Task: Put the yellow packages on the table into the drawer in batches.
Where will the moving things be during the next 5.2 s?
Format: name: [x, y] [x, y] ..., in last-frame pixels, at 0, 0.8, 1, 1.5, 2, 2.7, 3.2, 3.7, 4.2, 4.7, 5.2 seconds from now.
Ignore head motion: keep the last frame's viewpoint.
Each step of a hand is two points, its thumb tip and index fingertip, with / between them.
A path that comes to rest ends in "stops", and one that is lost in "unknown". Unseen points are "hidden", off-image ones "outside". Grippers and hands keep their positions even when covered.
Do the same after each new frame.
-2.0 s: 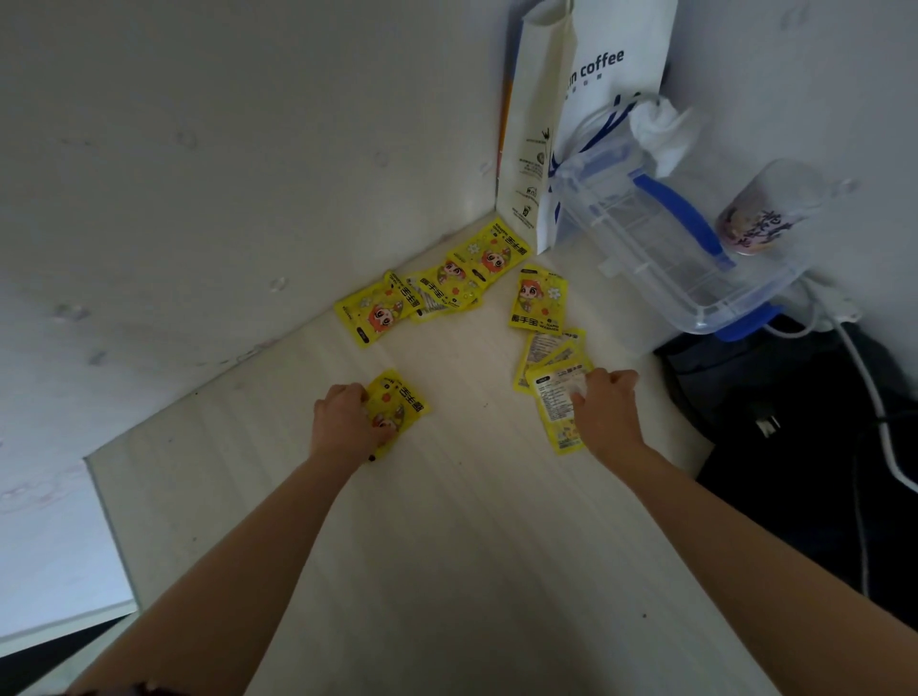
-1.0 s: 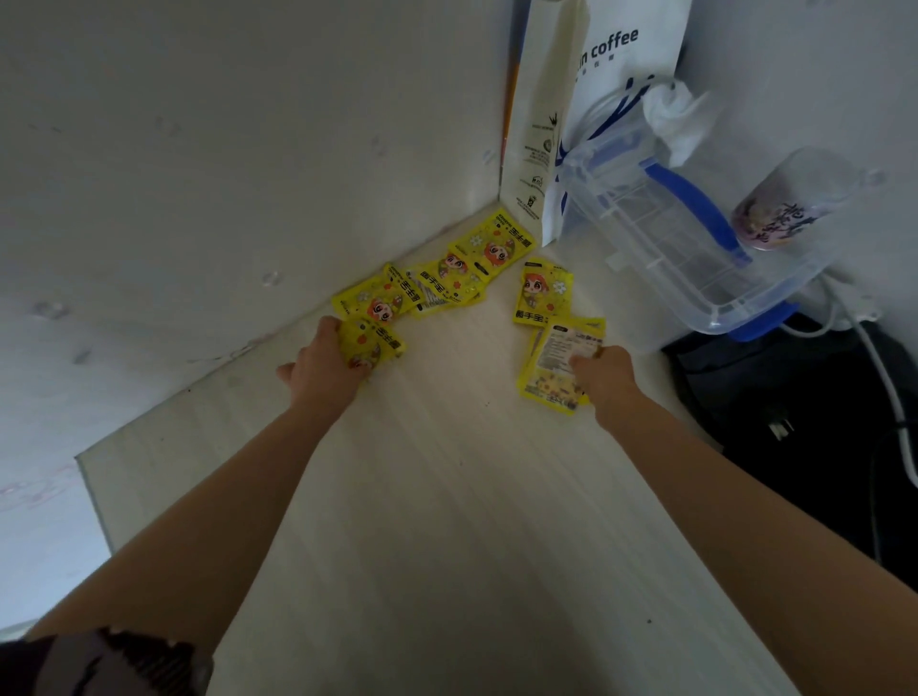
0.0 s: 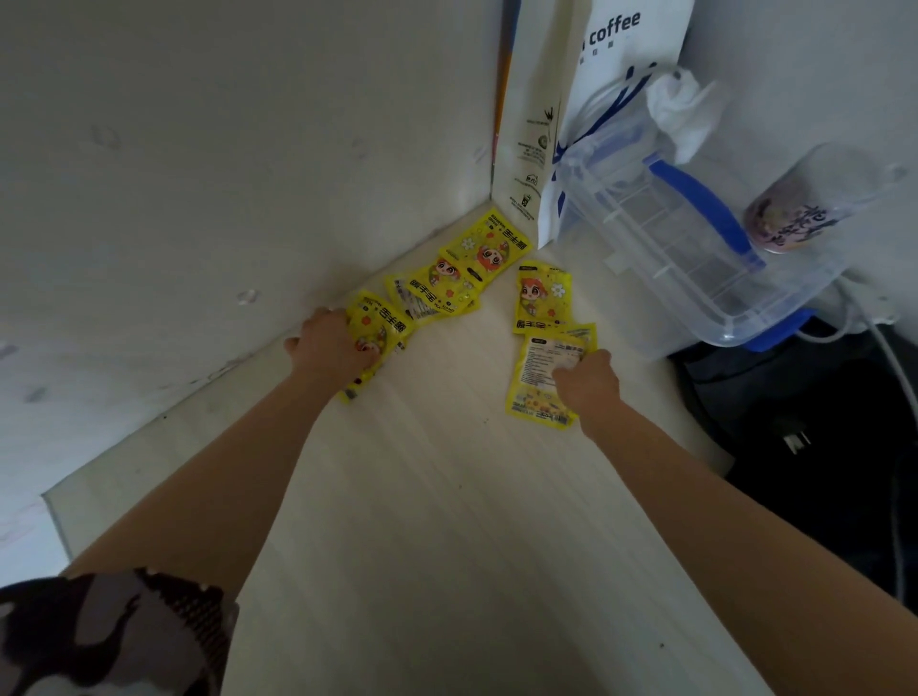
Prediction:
bunch of yellow packets: [370, 337] [402, 534] [436, 582] outside outside outside outside outside outside stops
bunch of yellow packets: [549, 377] [594, 511] [605, 566] outside outside outside outside outside outside stops
left hand: [376, 347]/[345, 327] [418, 551]/[390, 542] [452, 609]/[423, 594] outside outside outside outside outside outside outside outside
right hand: [564, 371]/[587, 365] [621, 519]/[637, 507] [634, 584]/[651, 572] outside outside outside outside outside outside outside outside

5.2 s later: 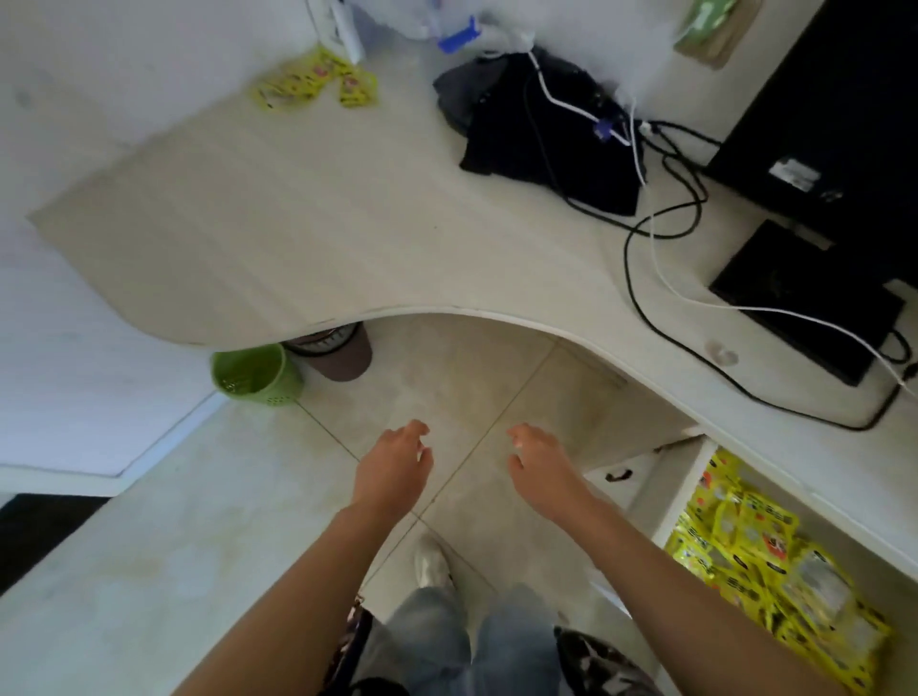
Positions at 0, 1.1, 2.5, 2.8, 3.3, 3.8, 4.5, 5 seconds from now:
bunch of yellow packets: [285, 89] [285, 89] [296, 95] [288, 104] [266, 115] [281, 117] [270, 124] [296, 162]
bunch of yellow packets: [356, 88] [356, 88] [345, 96] [348, 104] [312, 86] [312, 100] [324, 102] [368, 145]
left hand: [428, 442]/[428, 426] [290, 180]/[288, 177] [291, 98]/[278, 83] [274, 108]/[266, 92] [247, 117]/[251, 107] [274, 112]/[270, 97] [271, 126]/[258, 118] [301, 161]/[292, 159]
right hand: [517, 454]/[510, 433] [378, 161]/[377, 157] [338, 93]/[364, 67] [345, 103]/[364, 91] [333, 78]/[320, 80] [312, 93]/[289, 88] [325, 105]/[328, 89] [369, 151]/[380, 142]

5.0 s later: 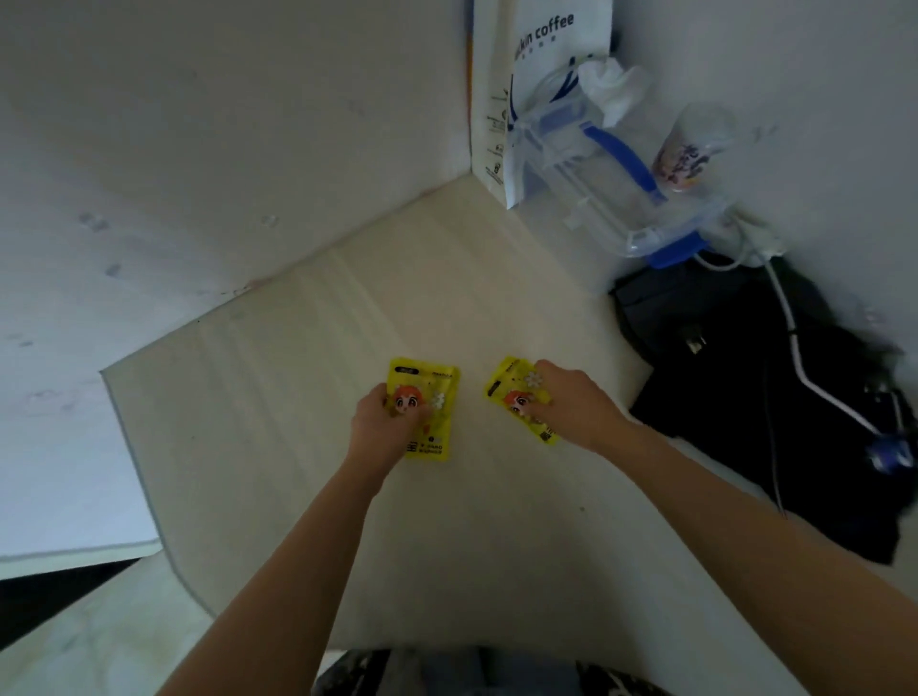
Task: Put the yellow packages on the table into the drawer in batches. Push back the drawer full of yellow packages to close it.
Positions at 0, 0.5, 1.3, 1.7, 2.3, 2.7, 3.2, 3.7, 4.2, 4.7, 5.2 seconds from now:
bunch of yellow packets: [423, 408] [519, 642] outside outside outside outside outside stops
bunch of yellow packets: [522, 397] [618, 624] outside outside outside outside outside stops
left hand: [429, 409]/[419, 400] [505, 589]/[492, 576] outside outside outside outside outside outside outside outside outside
right hand: [521, 406]/[538, 391] [587, 598]/[601, 570] outside outside outside outside outside outside outside outside outside

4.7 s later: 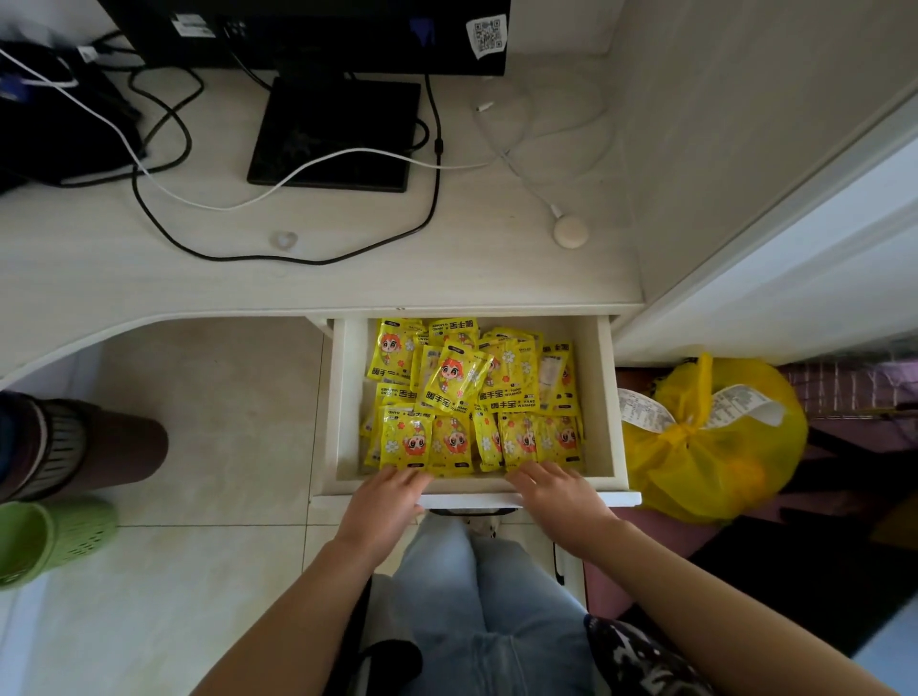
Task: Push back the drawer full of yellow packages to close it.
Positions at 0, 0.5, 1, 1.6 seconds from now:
white desk drawer: [473, 408] [469, 387] [469, 352] [468, 340]
left hand: [410, 539]/[421, 495] [398, 498]/[411, 457] [395, 412]/[402, 387] [408, 352]/[414, 361]
right hand: [542, 515]/[516, 485] [540, 470]/[506, 436] [541, 414]/[536, 376] [520, 366]/[514, 369]

